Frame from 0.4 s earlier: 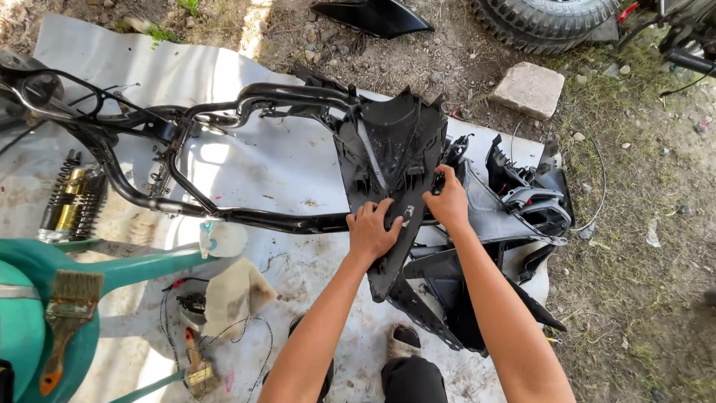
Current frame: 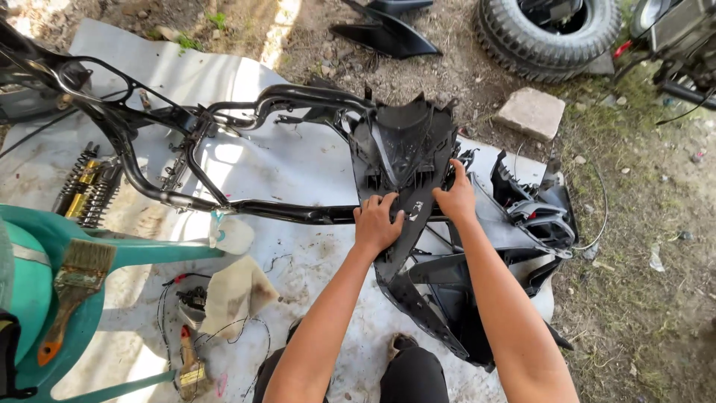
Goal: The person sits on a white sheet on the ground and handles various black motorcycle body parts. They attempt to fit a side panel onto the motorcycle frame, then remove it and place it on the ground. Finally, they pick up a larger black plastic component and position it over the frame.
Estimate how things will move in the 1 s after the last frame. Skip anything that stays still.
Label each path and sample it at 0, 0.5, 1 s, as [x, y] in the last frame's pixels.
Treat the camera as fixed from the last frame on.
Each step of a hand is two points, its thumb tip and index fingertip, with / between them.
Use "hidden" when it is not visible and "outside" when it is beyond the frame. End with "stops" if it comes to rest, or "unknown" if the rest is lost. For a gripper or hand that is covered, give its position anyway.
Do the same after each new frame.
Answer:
black plastic motorcycle fender panel: [403, 174] [414, 178] [404, 193]
left hand: [401, 213]/[395, 195] [392, 224]/[392, 212] [357, 243]/[353, 226]
right hand: [436, 190]/[454, 162] [427, 214]/[462, 184] [419, 223]/[440, 196]

